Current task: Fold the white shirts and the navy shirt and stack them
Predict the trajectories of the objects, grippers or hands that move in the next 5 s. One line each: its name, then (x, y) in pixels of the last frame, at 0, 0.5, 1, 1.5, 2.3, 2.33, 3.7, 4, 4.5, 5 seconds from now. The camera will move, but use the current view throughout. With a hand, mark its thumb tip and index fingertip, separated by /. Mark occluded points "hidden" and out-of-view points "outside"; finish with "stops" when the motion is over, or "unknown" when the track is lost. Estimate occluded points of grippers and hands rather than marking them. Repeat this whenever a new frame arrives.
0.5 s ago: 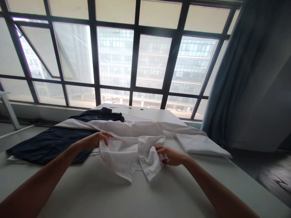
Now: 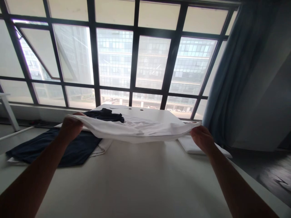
white long-sleeved button-up shirt: (136, 131) (135, 160) (134, 161) (132, 163) (141, 164) stops
left hand: (88, 118)/(86, 119) (78, 141)/(92, 144) (111, 167)/(119, 151) (108, 174)/(121, 150) (134, 162)/(133, 149) (134, 162)/(133, 150) (143, 147)/(139, 151) (141, 148)/(139, 151) (142, 147)/(139, 152) (143, 146)/(139, 152)
right hand: (189, 127)/(187, 129) (196, 148)/(185, 149) (160, 160)/(158, 150) (167, 185)/(162, 191) (164, 172)/(156, 153) (163, 171)/(157, 154) (141, 147)/(141, 148) (141, 148)/(143, 148) (142, 148)/(143, 146) (140, 149)/(142, 145)

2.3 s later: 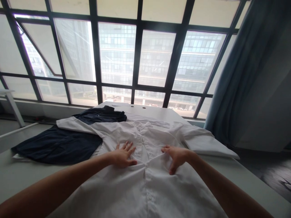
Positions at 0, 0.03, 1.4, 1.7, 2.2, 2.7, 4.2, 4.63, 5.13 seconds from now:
left hand: (138, 161)/(136, 148) (138, 162)/(137, 148) (147, 146)/(143, 150) (145, 147)/(143, 150) (146, 146)/(143, 151) (147, 145)/(143, 151) (143, 146)/(143, 149) (142, 152)/(142, 144) (141, 142)/(140, 144)
right hand: (169, 172)/(160, 153) (168, 171)/(161, 154) (145, 146)/(145, 147) (145, 147)/(147, 147) (146, 147)/(147, 145) (144, 148)/(146, 144) (146, 147)/(146, 143) (148, 151)/(148, 147) (143, 146)/(147, 146)

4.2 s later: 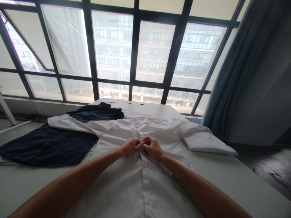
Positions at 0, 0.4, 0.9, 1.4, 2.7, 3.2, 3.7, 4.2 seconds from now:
left hand: (141, 144)/(140, 148) (139, 151)/(139, 143) (138, 140)/(138, 142) (141, 140)/(139, 141) (143, 137)/(138, 140) (142, 137)/(139, 140) (145, 137)/(140, 144) (142, 138)/(139, 142)
right hand: (143, 146)/(143, 141) (146, 150)/(145, 145) (141, 144)/(145, 145) (142, 139)/(143, 140) (144, 138)/(143, 138) (144, 139)/(142, 138) (142, 138)/(142, 141) (142, 138)/(143, 140)

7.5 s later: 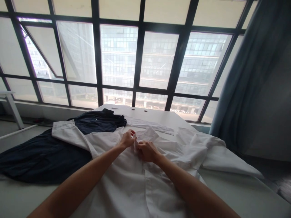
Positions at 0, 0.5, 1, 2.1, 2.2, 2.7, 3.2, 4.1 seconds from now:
left hand: (136, 136)/(135, 134) (140, 139)/(140, 133) (139, 138)/(139, 132) (141, 137)/(138, 130) (141, 136)/(138, 130) (142, 135)/(140, 133) (135, 137)/(134, 140) (144, 137)/(146, 136)
right hand: (139, 152)/(137, 153) (146, 136)/(145, 136) (149, 135)/(147, 132) (141, 139)/(143, 137) (141, 141)/(143, 141) (142, 146)/(144, 145) (155, 137)/(155, 133) (157, 140)/(156, 137)

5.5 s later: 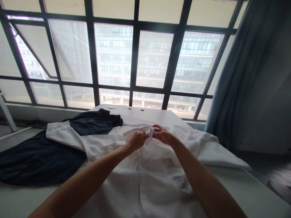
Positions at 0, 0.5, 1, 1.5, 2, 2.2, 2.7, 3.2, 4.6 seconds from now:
left hand: (148, 135)/(146, 137) (146, 140)/(145, 140) (140, 135)/(140, 130) (135, 128)/(135, 124) (123, 140)/(122, 136) (124, 137)/(122, 133) (130, 142)/(127, 138) (128, 139)/(126, 134) (97, 128)/(92, 131)
right hand: (154, 136)/(153, 127) (153, 134)/(151, 134) (158, 128)/(155, 127) (152, 128)/(156, 120) (153, 146)/(157, 142) (153, 144)/(159, 137) (151, 147)/(155, 145) (150, 141)/(155, 138) (159, 156)/(158, 149)

